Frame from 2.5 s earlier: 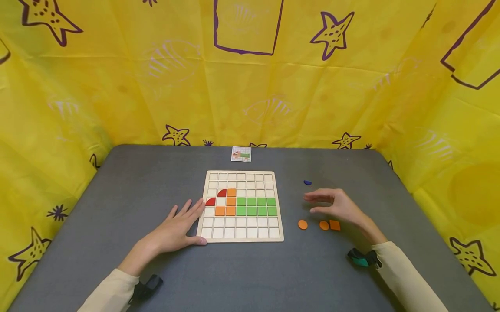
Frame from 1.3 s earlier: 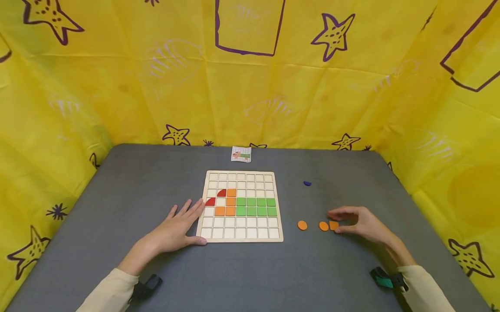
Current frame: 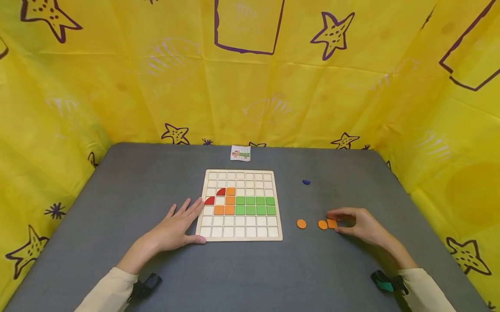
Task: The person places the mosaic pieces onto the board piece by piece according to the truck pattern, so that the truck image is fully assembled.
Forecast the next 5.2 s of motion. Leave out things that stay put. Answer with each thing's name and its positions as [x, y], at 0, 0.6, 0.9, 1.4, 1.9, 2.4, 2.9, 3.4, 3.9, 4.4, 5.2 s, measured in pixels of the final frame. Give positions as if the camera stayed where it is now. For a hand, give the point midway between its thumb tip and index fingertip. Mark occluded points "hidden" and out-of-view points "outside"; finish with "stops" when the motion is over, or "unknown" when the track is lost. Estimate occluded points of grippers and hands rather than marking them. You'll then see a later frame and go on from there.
orange square tile: [332, 224] [328, 213] [323, 210] [308, 203] [293, 200] [282, 200] [270, 200] [257, 205] [241, 207] [224, 203] [209, 209]
right hand: [330, 224] [327, 215] [320, 211] [306, 206] [290, 203] [278, 202] [267, 201] [252, 206] [235, 209] [219, 205] [202, 209]

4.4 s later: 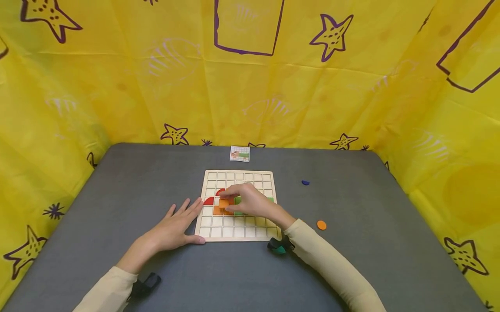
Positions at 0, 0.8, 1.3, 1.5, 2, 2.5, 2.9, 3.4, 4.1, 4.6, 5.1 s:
orange square tile: [223, 203] [208, 209] stops
right hand: [218, 205] [201, 209] [200, 211] [200, 211] [214, 199] [236, 192] [256, 185] [281, 180] [305, 180] [301, 183] [297, 184]

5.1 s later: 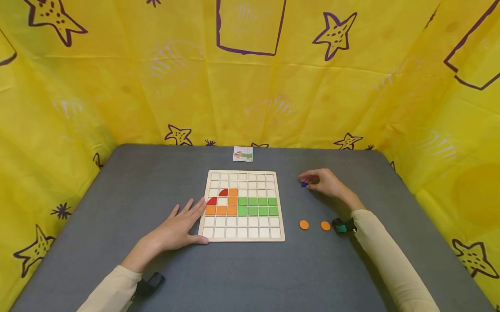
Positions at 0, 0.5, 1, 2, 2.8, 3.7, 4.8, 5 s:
blue semicircle tile: [304, 185] [303, 182] [293, 184] [264, 183] [242, 189] [223, 201] stops
right hand: [301, 184] [299, 182] [290, 182] [259, 183] [236, 189] [217, 200] [219, 198] [225, 196]

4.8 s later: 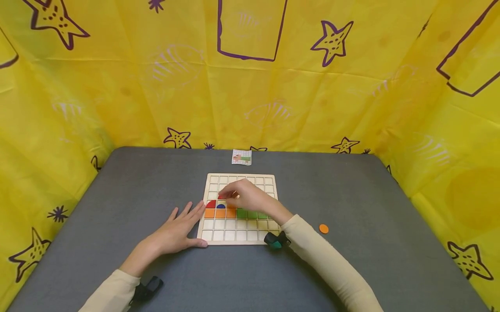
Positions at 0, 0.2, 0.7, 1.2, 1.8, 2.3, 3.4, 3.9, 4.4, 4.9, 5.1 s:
orange round tile: [303, 227] [303, 227] [303, 227] [303, 227] [303, 227] [303, 227] [300, 225] [289, 222] [276, 222] [263, 222] [256, 222]
right hand: [218, 200] [224, 199] [240, 201] [259, 206] [282, 219] [292, 224] [295, 227] [283, 225] [270, 225] [255, 225] [249, 226]

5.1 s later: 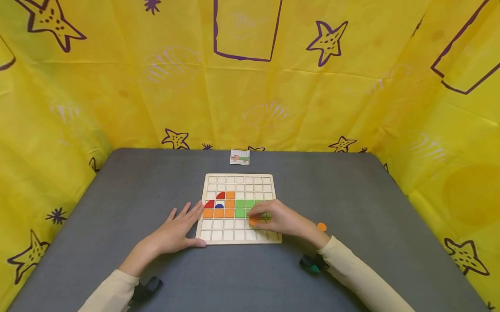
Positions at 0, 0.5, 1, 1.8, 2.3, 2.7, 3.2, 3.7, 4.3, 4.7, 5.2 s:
orange round tile: [254, 221] [242, 216] [229, 215] [219, 221] stops
right hand: [247, 225] [234, 219] [222, 218] [211, 222] [209, 226] [215, 222] [234, 215] [254, 211] [273, 215] [288, 218] [307, 221]

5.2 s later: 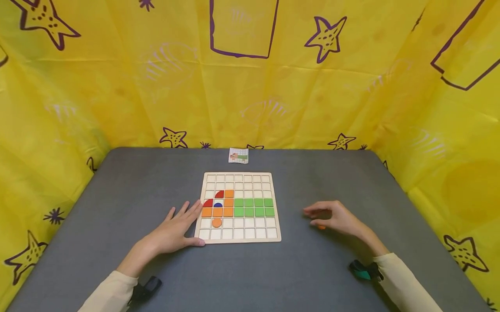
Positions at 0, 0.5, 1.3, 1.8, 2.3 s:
orange round tile: [321, 227] [321, 225] [318, 225] [316, 224] [308, 219]
right hand: [306, 220] [319, 225] [314, 227] [313, 225] [304, 221]

